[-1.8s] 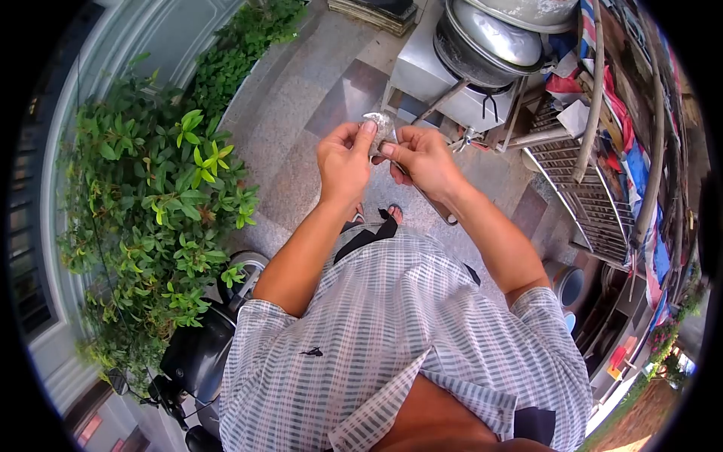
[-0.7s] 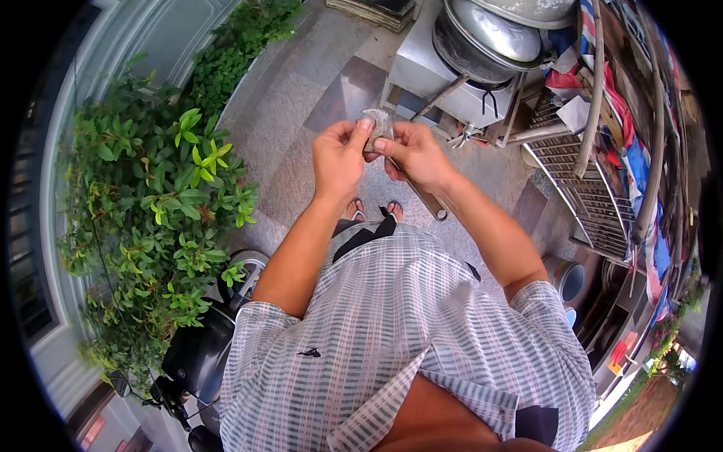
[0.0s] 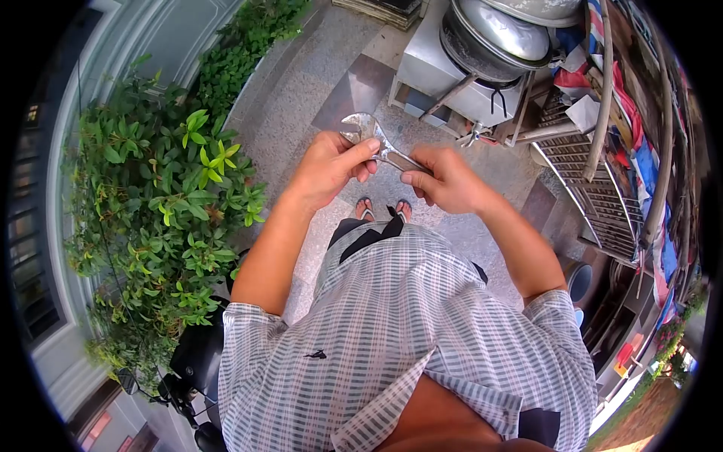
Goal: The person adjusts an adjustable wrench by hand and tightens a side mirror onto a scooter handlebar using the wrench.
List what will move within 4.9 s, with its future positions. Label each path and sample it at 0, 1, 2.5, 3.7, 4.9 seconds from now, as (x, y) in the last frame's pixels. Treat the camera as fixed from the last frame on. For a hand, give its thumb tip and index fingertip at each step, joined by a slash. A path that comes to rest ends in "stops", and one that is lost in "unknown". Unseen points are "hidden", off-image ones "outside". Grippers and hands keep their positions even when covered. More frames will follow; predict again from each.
metal adjustable wrench: (400, 160) (387, 156) (559, 172) hidden (561, 108)
left hand: (376, 144)/(378, 151) (370, 147)/(370, 153) (492, 150)/(496, 154) (340, 188)/(341, 193) (544, 67)/(548, 78)
right hand: (405, 178)/(414, 183) (393, 183)/(402, 184) (551, 188)/(562, 168) (659, 92)/(660, 94) (572, 163)/(572, 110)

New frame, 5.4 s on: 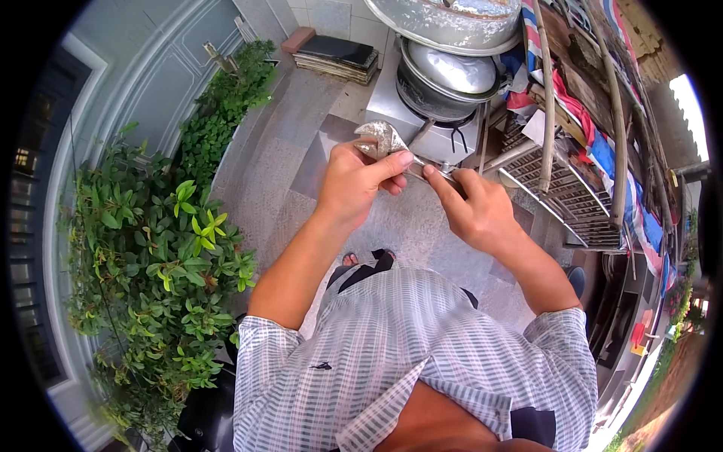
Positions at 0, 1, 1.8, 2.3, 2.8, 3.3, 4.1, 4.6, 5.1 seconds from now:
metal adjustable wrench: (423, 167) (340, 275) (338, 379) (311, 446) outside (220, 429) (199, 435) (191, 437) (186, 429)
left hand: (408, 156)/(405, 156) (297, 260)/(308, 260) (304, 390)/(307, 381) outside/(287, 447) outside outside outside/(188, 445) (188, 439)/(192, 437) (185, 435)/(188, 433)
right hand: (451, 199)/(428, 167) (314, 264)/(322, 268) (314, 386)/(318, 383) (295, 449)/(301, 447) outside (207, 429)/(213, 429) (190, 434)/(195, 433) (191, 438)/(188, 434) (187, 427)/(188, 424)

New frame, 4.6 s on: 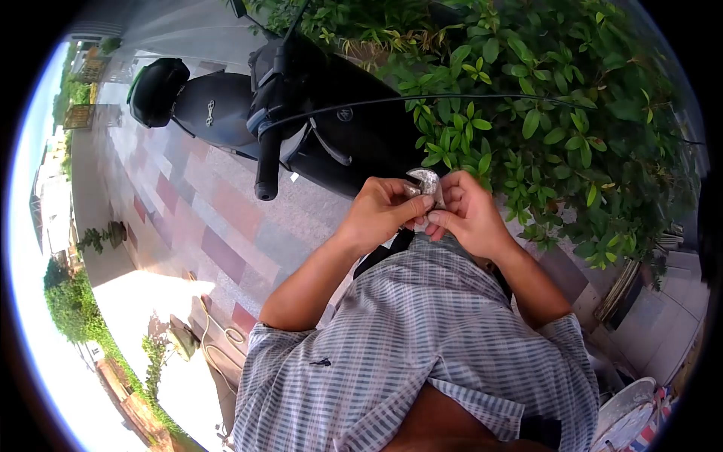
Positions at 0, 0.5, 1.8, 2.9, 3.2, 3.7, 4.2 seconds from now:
metal adjustable wrench: (436, 212) (449, 196) (331, 143) (374, 101) (359, 94) (346, 82) (296, 120)
left hand: (428, 200)/(427, 205) (434, 190)/(436, 196) (290, 184)/(325, 170) outside/(258, 5) outside/(316, 9) (317, 10)/(323, 25) (319, 3)/(332, 17)
right hand: (431, 209)/(435, 196) (458, 209)/(457, 204) (343, 164)/(341, 142) (347, 98)/(365, 105) (330, 90)/(348, 95) (329, 88)/(347, 87) (274, 100)/(283, 112)

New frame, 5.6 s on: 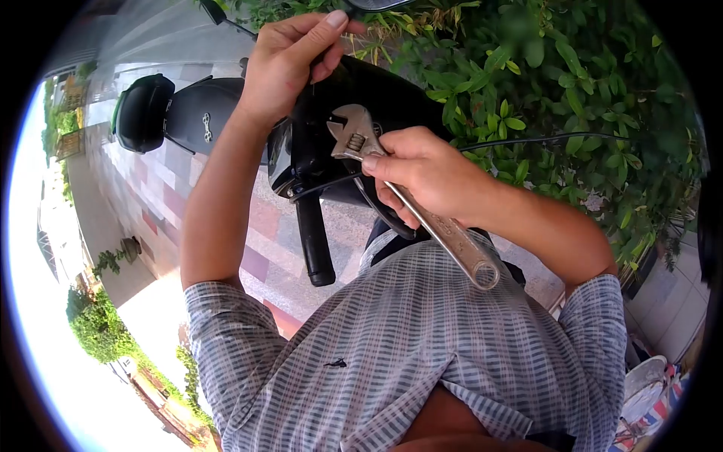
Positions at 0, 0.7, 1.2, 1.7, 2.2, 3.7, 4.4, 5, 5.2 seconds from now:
metal adjustable wrench: (407, 197) (493, 237) (512, 236) (518, 251) (517, 253) (522, 324) (508, 398) (502, 431) (509, 431)
left hand: (338, 17)/(358, 26) (475, 241)/(473, 230) (501, 231)/(496, 224) (514, 256)/(508, 258) (513, 255)/(510, 256) (523, 313)/(525, 306) (530, 386)/(528, 383) (522, 429)/(519, 426) (530, 430)/(527, 428)
right hand: (366, 165)/(378, 183) (475, 254)/(486, 249) (499, 247)/(501, 247) (515, 262)/(524, 260) (515, 264)/(522, 260) (517, 317)/(514, 315) (520, 396)/(514, 390) (510, 429)/(505, 423) (507, 429)/(503, 425)

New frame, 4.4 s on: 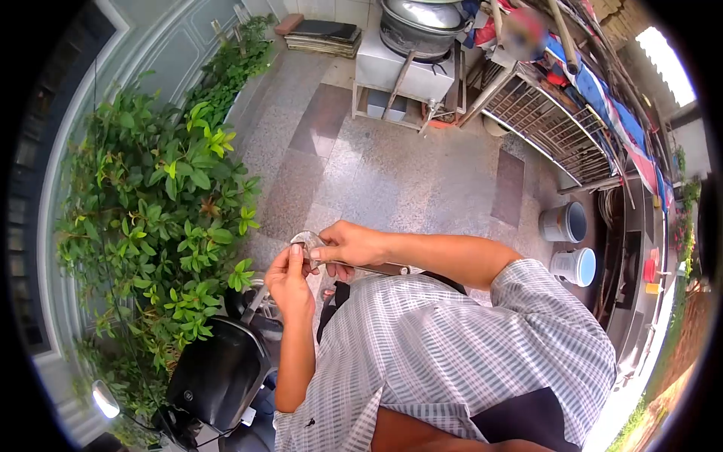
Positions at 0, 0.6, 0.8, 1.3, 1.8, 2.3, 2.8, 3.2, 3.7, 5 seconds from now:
metal adjustable wrench: (345, 259) (492, 170) (495, 150) (537, 75) (532, 42) (526, 11) outside (514, 19) (509, 36) (512, 36)
left hand: (295, 248)/(301, 246) (471, 135)/(473, 142) (478, 111)/(478, 118) (482, 49)/(487, 61) (452, 62)/(454, 68) (427, 62)/(430, 69) outside (500, 5)/(505, 10) (503, 19)/(502, 23) (506, 20)/(506, 27)
right hand: (313, 256)/(320, 264) (481, 158)/(475, 173) (490, 158)/(488, 169) (559, 94)/(556, 86) outside outside (543, 14)/outside (541, 45)/(532, 24) (526, 60)/(520, 40) (508, 36)/(509, 42)

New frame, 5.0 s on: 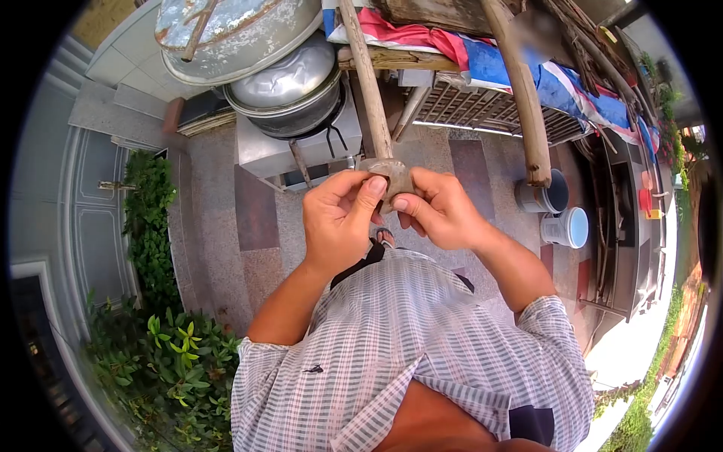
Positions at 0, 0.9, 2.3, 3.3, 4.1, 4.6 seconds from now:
metal adjustable wrench: (402, 201) (410, 209) (423, 205) (425, 217) (420, 225) (406, 222)
left hand: (380, 174)/(387, 175) (366, 168)/(377, 167) (392, 117)/(388, 140) (407, 121)/(396, 144) (373, 133)/(387, 131) (373, 154)/(370, 152)
right hand: (396, 200)/(401, 203) (396, 193)/(385, 192) (418, 144)/(399, 168) (424, 146)/(399, 169) (407, 160)/(386, 191) (393, 187)/(385, 183)

